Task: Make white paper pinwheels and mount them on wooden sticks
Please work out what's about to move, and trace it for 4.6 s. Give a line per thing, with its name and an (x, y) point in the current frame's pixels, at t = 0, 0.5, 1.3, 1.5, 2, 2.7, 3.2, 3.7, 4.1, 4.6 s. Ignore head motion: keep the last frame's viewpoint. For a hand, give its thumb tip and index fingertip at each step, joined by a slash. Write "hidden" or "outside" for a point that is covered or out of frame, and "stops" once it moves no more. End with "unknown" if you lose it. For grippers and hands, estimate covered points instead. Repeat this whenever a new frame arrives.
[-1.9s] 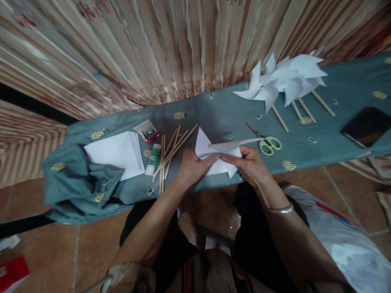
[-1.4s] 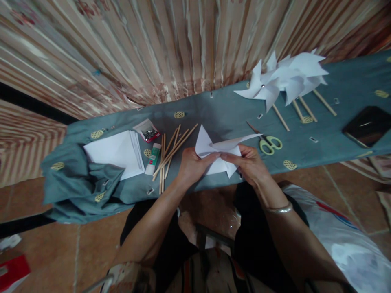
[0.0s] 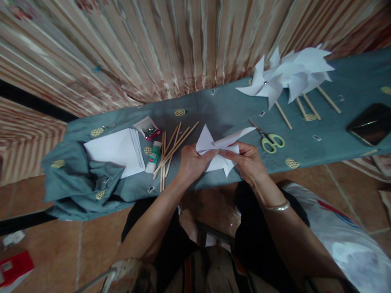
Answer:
white paper pinwheel: (219, 150) (218, 150) (219, 151) (219, 151) (218, 152) (217, 154) (215, 157) (213, 159) (220, 152) (237, 156)
left hand: (219, 150)/(215, 152) (219, 152)/(215, 152) (219, 154)/(215, 152) (219, 153)/(215, 151) (217, 153)/(214, 150) (217, 156)/(213, 152) (217, 159)/(210, 155) (215, 161)/(209, 158) (214, 160)/(212, 149) (182, 141)/(185, 139)
right hand: (219, 152)/(223, 152) (220, 153)/(222, 150) (221, 153)/(223, 149) (220, 153)/(223, 148) (220, 153)/(222, 148) (218, 156)/(220, 149) (216, 163)/(216, 153) (213, 164)/(213, 157) (219, 156)/(221, 150) (240, 163)/(239, 157)

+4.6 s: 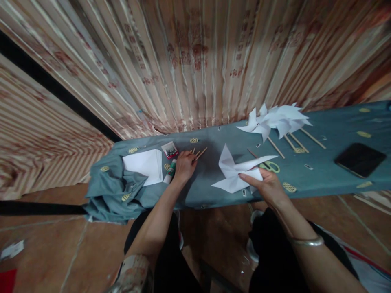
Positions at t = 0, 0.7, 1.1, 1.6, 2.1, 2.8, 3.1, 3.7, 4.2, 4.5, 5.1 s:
white paper pinwheel: (237, 172) (228, 183) (228, 184) (237, 182) (248, 186) (251, 184) (253, 184) (252, 179) (239, 171) (238, 170) (242, 168)
wooden stick: (192, 164) (204, 173) (202, 174) (215, 172) (228, 179) (232, 179) (232, 179) (232, 178) (222, 180) (222, 180) (226, 180)
left hand: (195, 161)/(197, 160) (205, 169)/(208, 167) (207, 172)/(211, 173) (217, 169)/(219, 171) (230, 182)/(229, 181) (232, 182)/(230, 184) (233, 182)/(232, 182) (234, 183)/(227, 186) (228, 181)/(225, 181) stops
right hand: (239, 176)/(239, 174) (232, 186)/(230, 186) (232, 187)/(229, 187) (242, 185)/(235, 184) (255, 186)/(249, 181) unknown

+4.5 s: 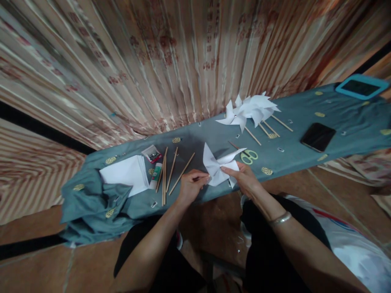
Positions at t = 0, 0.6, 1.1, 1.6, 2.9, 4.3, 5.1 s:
white paper pinwheel: (220, 166) (223, 163) (221, 166) (217, 167) (214, 170) (213, 176) (214, 176)
wooden stick: (206, 178) (211, 177) (208, 181) (205, 188) (205, 199) (213, 206) (215, 205)
left hand: (212, 178)/(210, 178) (212, 181)/(212, 176) (206, 189)/(210, 188) (205, 190)/(208, 190) (208, 196)/(211, 199) (218, 201)/(220, 204) (219, 201)/(220, 205)

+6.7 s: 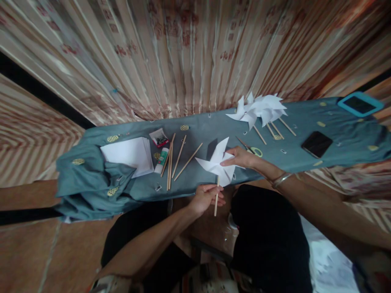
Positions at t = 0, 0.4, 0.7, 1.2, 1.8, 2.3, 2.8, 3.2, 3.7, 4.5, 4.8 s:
white paper pinwheel: (219, 164) (231, 157) (238, 156) (248, 161) (251, 161) (253, 163) (254, 164) (256, 164) (256, 164) (227, 163) (211, 170)
wooden stick: (217, 191) (216, 160) (219, 159) (229, 161) (232, 163) (235, 163) (235, 164) (236, 164) (235, 166) (214, 184) (208, 194)
left hand: (225, 185)/(223, 190) (214, 170)/(217, 170) (218, 166)/(217, 164) (228, 167)/(224, 184) (225, 171)/(223, 189) (226, 172)/(223, 189) (224, 172)/(220, 189) (225, 173)/(221, 190) (224, 173)/(227, 186) (215, 185)/(219, 182) (212, 195)/(212, 189)
right hand: (220, 167)/(223, 164) (239, 159)/(234, 158) (246, 158)/(241, 152) (255, 161)/(248, 155) (253, 160)/(248, 154) (254, 161)/(250, 156) (259, 162)/(252, 157) (259, 162)/(253, 156) (254, 162)/(251, 162) (228, 165)/(226, 163) (213, 173)/(216, 169)

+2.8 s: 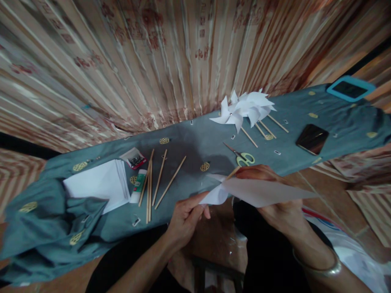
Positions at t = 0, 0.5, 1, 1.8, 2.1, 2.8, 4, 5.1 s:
white paper pinwheel: (242, 190) (243, 190) (244, 187) (214, 182) (198, 191) stops
wooden stick: (221, 186) (222, 186) (222, 188) (202, 209) (197, 223) (197, 231) (200, 228) (201, 228)
left hand: (207, 201)/(206, 221) (209, 202)/(208, 222) (208, 202)/(215, 216) (202, 213)/(208, 205) (199, 227)/(202, 213) (203, 218)/(205, 215) (200, 204)/(201, 194) (204, 204)/(206, 195)
right hand: (247, 185)/(237, 180) (247, 186)/(238, 181) (242, 185)/(238, 184) (213, 187)/(214, 181) (200, 195)/(203, 188) (201, 191)/(201, 186) (199, 192)/(200, 187) (196, 194)/(202, 186)

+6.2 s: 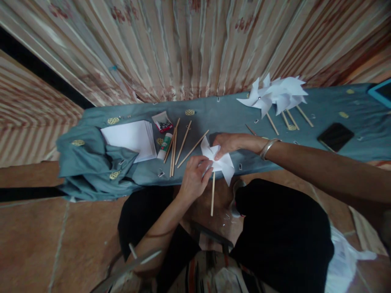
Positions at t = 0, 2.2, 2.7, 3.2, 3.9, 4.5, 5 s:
wooden stick: (213, 189) (213, 186) (213, 189) (212, 189) (224, 188) (215, 187) (220, 186)
left hand: (212, 167)/(214, 162) (222, 157)/(218, 144) (219, 179)/(218, 185) (217, 172)/(220, 179) (224, 172)/(227, 179) (218, 171)/(222, 180) (222, 172)/(225, 180)

